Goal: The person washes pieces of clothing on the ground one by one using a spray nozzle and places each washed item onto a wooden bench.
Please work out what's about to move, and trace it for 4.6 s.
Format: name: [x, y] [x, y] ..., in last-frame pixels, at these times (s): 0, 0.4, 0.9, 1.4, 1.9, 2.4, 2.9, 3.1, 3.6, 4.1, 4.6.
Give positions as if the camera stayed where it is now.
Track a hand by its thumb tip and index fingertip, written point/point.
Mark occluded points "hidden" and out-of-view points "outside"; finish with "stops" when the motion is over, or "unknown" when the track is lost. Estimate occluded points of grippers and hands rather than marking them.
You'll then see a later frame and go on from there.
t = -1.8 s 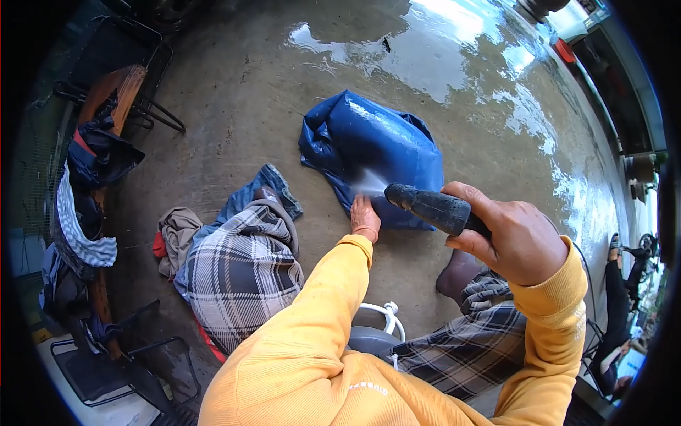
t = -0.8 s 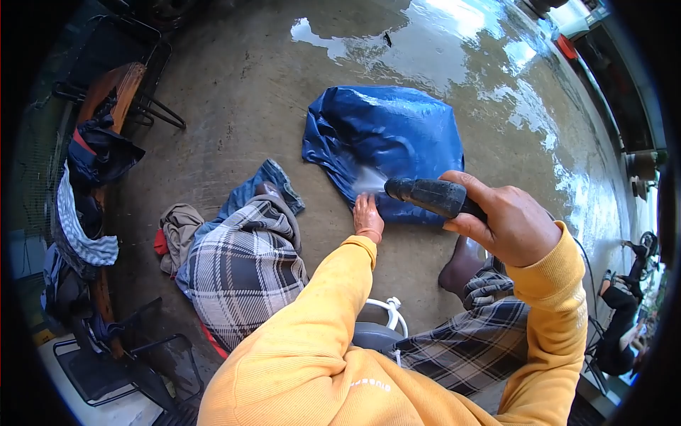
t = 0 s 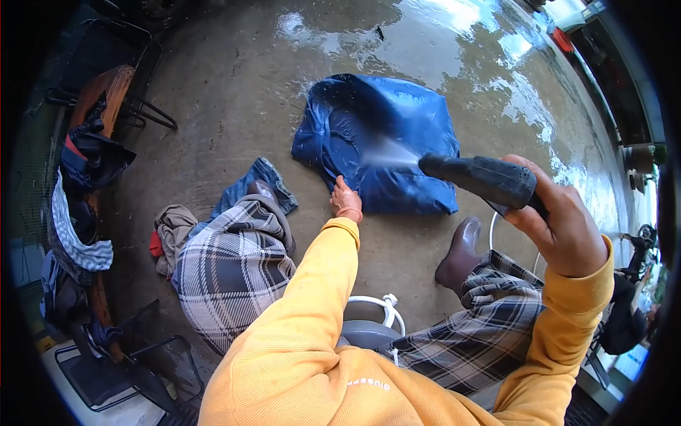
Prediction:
black spray nozzle gun: [484, 179] [520, 185] [562, 165] [600, 181] [483, 248] [463, 236] [477, 219] [479, 197] [482, 210] [471, 214] [446, 227]
shiny blue shirt: [378, 144] [381, 144] [426, 140] [444, 8] [351, 137] [356, 152] [355, 148] [357, 148] [356, 142] [361, 149] [365, 156]
left hand: [354, 190]/[341, 178] [333, 188]/[326, 187] [369, 101]/[369, 99] outside [394, 219]/[394, 225] [398, 235]/[403, 240] [386, 239]/[382, 244] [382, 237]/[376, 242] [400, 220]/[391, 195] [406, 254]/[404, 230] [379, 231]/[379, 225]
right hand: [503, 219]/[503, 168] [530, 216]/[529, 189] [563, 182]/[564, 164] [605, 204]/[598, 199] [496, 276]/[500, 232] [474, 261]/[477, 224] [489, 243]/[490, 207] [491, 229]/[493, 192] [492, 241]/[496, 201] [484, 243]/[488, 197] [460, 259]/[463, 215]

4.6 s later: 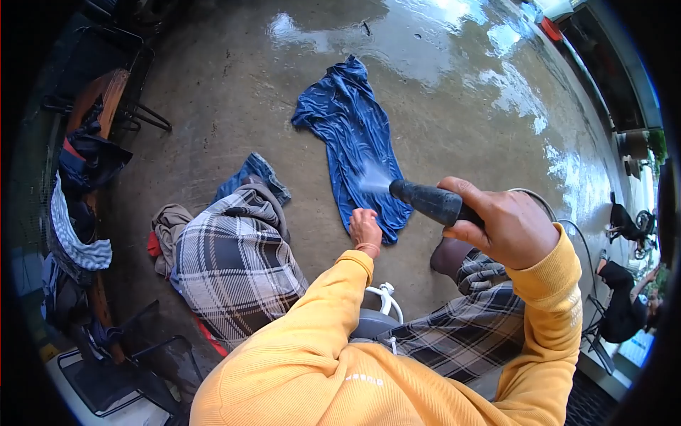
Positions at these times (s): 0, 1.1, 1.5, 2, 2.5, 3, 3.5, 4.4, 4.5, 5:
black spray nozzle gun: [432, 202] [434, 220] [441, 206] [453, 184] [457, 149] [451, 180] [447, 195] [475, 170] [470, 186] [453, 195]
shiny blue shirt: [356, 147] [356, 140] [360, 147] [374, 151] [375, 160] [376, 171] [374, 171] [388, 180] [387, 178] [381, 176]
left hand: [374, 221]/[373, 214] [355, 231]/[353, 214] [377, 251]/[376, 241] [409, 256]/[408, 251] [389, 217]/[389, 209] [345, 182]/[334, 176] [309, 195]/[307, 195] [387, 229]/[389, 215] [385, 229]/[387, 216] [364, 216]/[360, 217]
right hand: [448, 234]/[448, 190] [449, 254]/[449, 209] [456, 238]/[457, 194] [469, 208]/[470, 168] [472, 188]/[475, 140] [466, 207]/[466, 167] [468, 223]/[463, 176] [488, 204]/[492, 164] [483, 216]/[485, 178] [470, 224]/[467, 182]

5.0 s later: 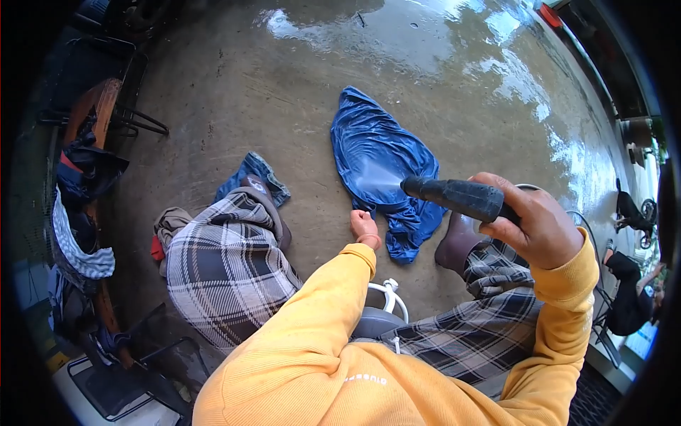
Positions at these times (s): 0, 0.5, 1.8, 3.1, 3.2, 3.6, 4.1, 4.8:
black spray nozzle gun: [461, 198] [471, 160] [483, 135] [475, 196] [475, 199] [480, 209] [474, 215] [479, 221]
shiny blue shirt: [385, 170] [402, 179] hidden [78, 206] stops
blue denim jeans: [245, 176] [245, 176] [245, 176] [173, 114] [167, 108] [215, 128] stops
grey-blue shorts: hidden hidden [215, 313] [215, 313] [215, 313] [215, 300] [175, 299] [219, 140]
dark navy garment: hidden hidden hidden [206, 260] [206, 260] [206, 260] [206, 260] [224, 266]
left hand: [368, 213]/[365, 214] [386, 239]/[390, 234] unknown
right hand: [480, 230]/[476, 183] [479, 202]/[487, 155] [509, 189]/[511, 155] unknown

